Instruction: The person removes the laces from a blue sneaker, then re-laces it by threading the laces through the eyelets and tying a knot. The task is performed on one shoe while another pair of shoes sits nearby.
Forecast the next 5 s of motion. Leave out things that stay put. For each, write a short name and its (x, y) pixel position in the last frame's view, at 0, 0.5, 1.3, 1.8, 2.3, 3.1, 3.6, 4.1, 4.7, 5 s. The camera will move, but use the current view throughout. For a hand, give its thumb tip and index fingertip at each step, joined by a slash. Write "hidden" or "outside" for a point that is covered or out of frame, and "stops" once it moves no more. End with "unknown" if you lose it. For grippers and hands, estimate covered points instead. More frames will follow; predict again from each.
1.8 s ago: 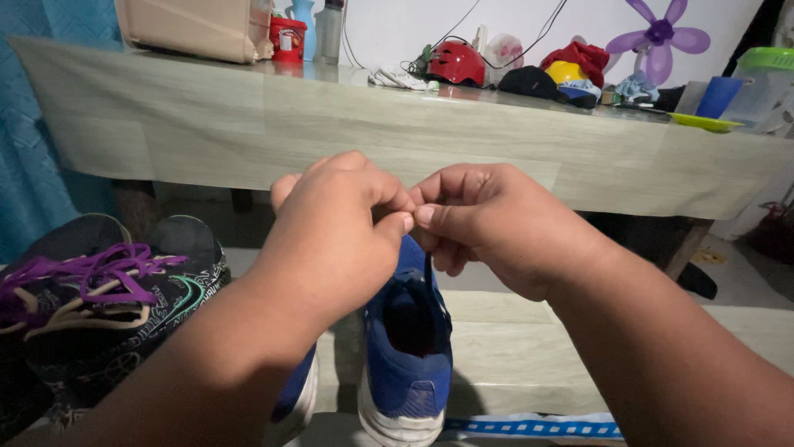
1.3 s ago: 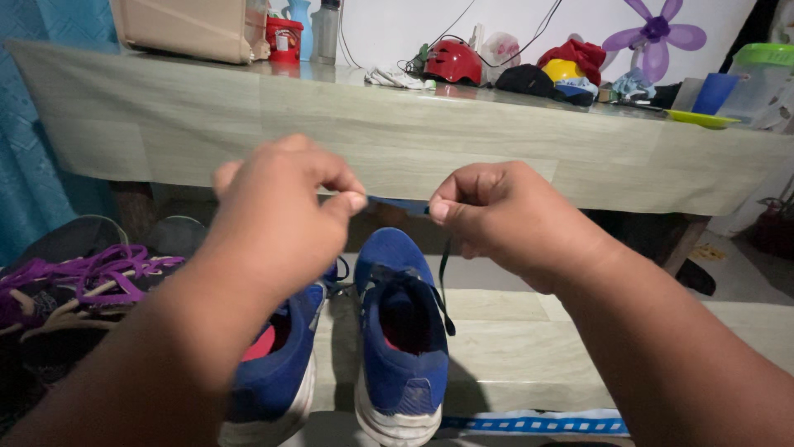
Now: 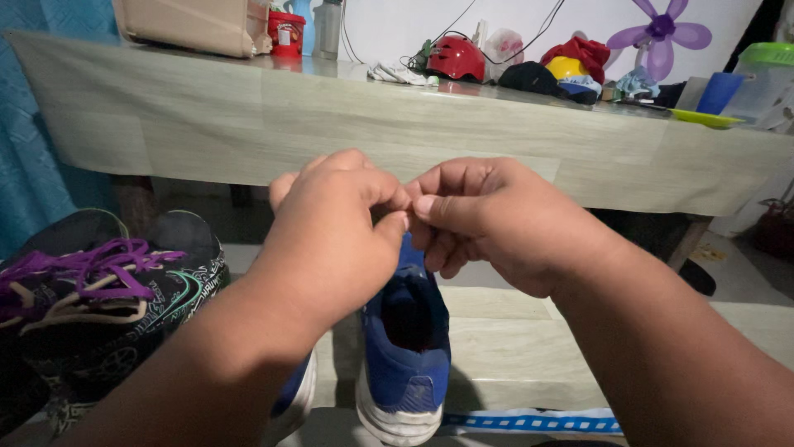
dark blue shoelace: (414, 226) (438, 251) (440, 191) (427, 239) (429, 255) (432, 203) (416, 190) (414, 238) (428, 252) (437, 246)
left hand: (403, 221)/(404, 216) (407, 227)/(406, 222) (304, 175)/(300, 176) (395, 218)/(393, 215) (406, 225)/(404, 225) (328, 197)/(322, 197) (253, 175)/(249, 178) (395, 222)/(394, 215) (412, 214)/(400, 216) (387, 201)/(378, 204)
right hand: (420, 201)/(407, 210) (413, 216)/(422, 235) (457, 192)/(462, 204) (418, 209)/(401, 206) (408, 224)/(416, 235) (439, 205)/(447, 218) (459, 194)/(465, 209) (411, 213)/(398, 221) (410, 213)/(415, 227) (419, 211)/(425, 223)

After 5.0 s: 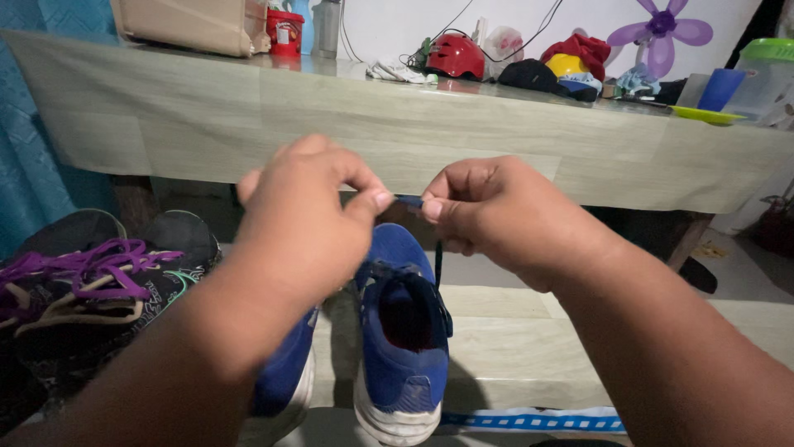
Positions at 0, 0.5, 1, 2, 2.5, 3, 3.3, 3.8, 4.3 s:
dark blue shoelace: (437, 243) (436, 186) (423, 241) (429, 181) (430, 253) (452, 248) (455, 195) (441, 260) (499, 257)
left hand: (386, 198)/(377, 202) (303, 162)/(296, 166) (406, 206)/(401, 205) (274, 164)/(269, 171) (409, 202)/(404, 201) (388, 200)/(381, 199) (347, 185)/(340, 186) (412, 216)/(407, 213) (336, 228)/(329, 222)
right hand: (419, 208)/(424, 220) (454, 189)/(459, 201) (418, 197)/(406, 211) (476, 183)/(479, 196) (416, 202)/(413, 222) (437, 203)/(441, 217) (462, 189)/(472, 204) (424, 210)/(417, 224) (500, 178)/(499, 182)

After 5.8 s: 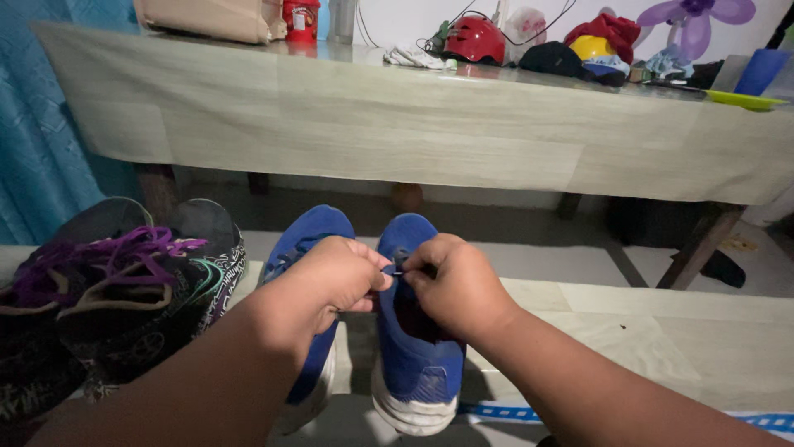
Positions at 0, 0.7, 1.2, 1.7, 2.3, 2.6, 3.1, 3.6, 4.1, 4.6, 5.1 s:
dark blue shoelace: (397, 269) (400, 263) (397, 264) (394, 265) (369, 248) (368, 245) (328, 224) (393, 259) (405, 260) stops
left hand: (389, 280)/(392, 269) (389, 269)/(394, 270) (387, 267)/(391, 270) (388, 261)/(390, 275) (345, 239)/(367, 251) (346, 233)/(371, 245) (283, 174)/(293, 179) (291, 152)/(296, 173) (400, 267)/(392, 262) (396, 262)/(383, 267) (372, 249)/(373, 256)
right hand: (412, 276)/(412, 269) (415, 277)/(411, 273) (408, 278)/(408, 270) (406, 282)/(412, 271) (410, 286)/(416, 275) (416, 290)/(424, 268) (417, 302)/(431, 270) (419, 298)/(430, 271) (418, 297)/(431, 270) (418, 297)/(435, 269) (420, 298)/(437, 264)

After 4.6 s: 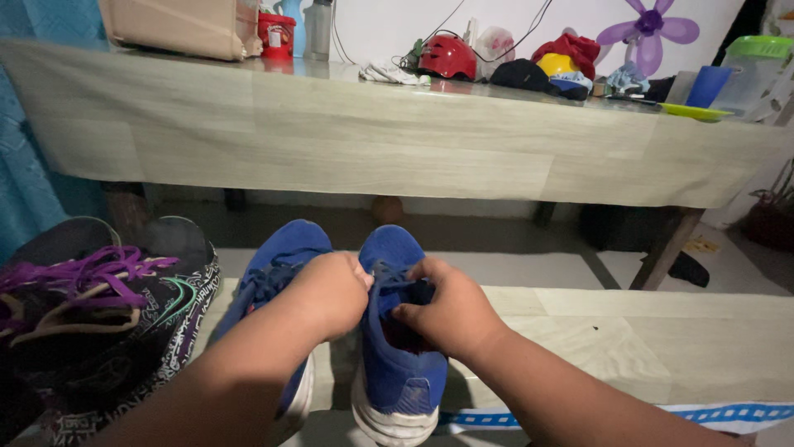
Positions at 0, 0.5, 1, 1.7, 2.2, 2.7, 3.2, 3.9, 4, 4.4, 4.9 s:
dark blue shoelace: (382, 276) (378, 276) (382, 275) (398, 280) (390, 274) (387, 276) (375, 275) (374, 277) (372, 277) (371, 276) (380, 277)
left hand: (374, 278)/(362, 284) (350, 266)/(352, 273) (359, 268)/(353, 272) (396, 294)/(382, 282) (373, 287)/(365, 277) (368, 282)/(377, 280) (360, 287)/(361, 282) (356, 278)/(352, 283) (352, 274)/(349, 277) (359, 288)/(360, 276) (367, 293)/(370, 286)
right hand: (397, 313)/(413, 284) (399, 314)/(415, 279) (406, 314)/(426, 283) (405, 291)/(417, 271) (407, 281)/(408, 286) (409, 285)/(404, 269) (394, 289)/(387, 284) (395, 285)/(397, 278) (396, 295)/(400, 276) (398, 291)/(402, 279) (393, 291)/(395, 286)

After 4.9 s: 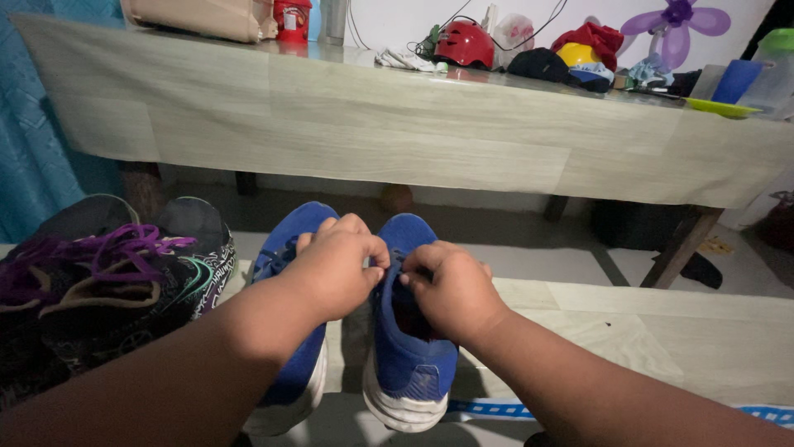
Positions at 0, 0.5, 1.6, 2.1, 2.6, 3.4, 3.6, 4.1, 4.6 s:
dark blue shoelace: (392, 263) (385, 263) (382, 262) (358, 163) (395, 173) (369, 156) (370, 167) (452, 201) (430, 213)
left hand: (379, 278)/(382, 272) (365, 269)/(367, 270) (372, 228)/(354, 237) (318, 60)/(324, 90) (364, 85)/(382, 94) (308, 117)/(319, 120) (317, 132)/(327, 142) (454, 217)/(447, 185) (435, 226)/(428, 208)
right hand: (405, 277)/(407, 273) (407, 283)/(410, 272) (419, 286)/(439, 296) (414, 260)/(428, 267) (400, 206)/(390, 197) (461, 195)/(464, 203) (478, 207)/(470, 201) (472, 214)/(451, 166) (456, 220)/(465, 128)

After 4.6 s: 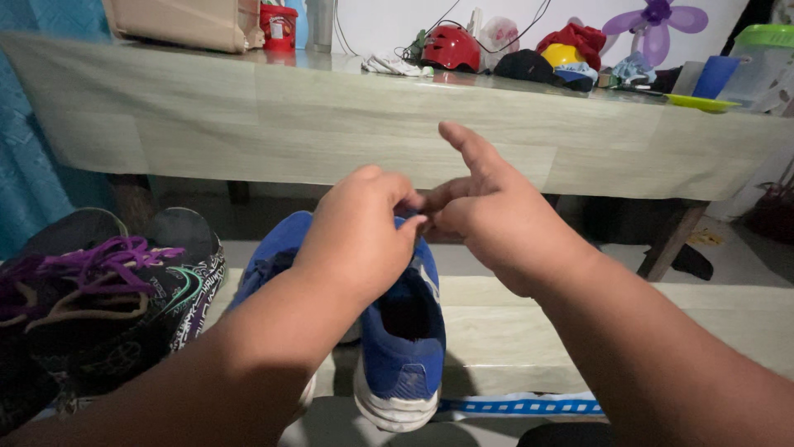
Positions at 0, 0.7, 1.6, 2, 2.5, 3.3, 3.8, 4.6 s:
dark blue shoelace: (414, 212) (384, 260) (418, 268) (425, 272) (432, 276) (427, 275) (428, 265) (379, 281)
left hand: (420, 225)/(412, 208) (389, 210)/(383, 212) (410, 265)/(405, 263) (417, 275)/(411, 271) (424, 282)/(419, 279) (416, 281)/(413, 282) (406, 294)/(393, 246) (344, 263)/(350, 251)
right hand: (439, 218)/(446, 128) (440, 210)/(431, 178) (435, 273)/(431, 275) (442, 277)/(439, 281) (443, 275)/(434, 278) (435, 273)/(428, 275) (460, 253)/(452, 259) (479, 240)/(476, 237)

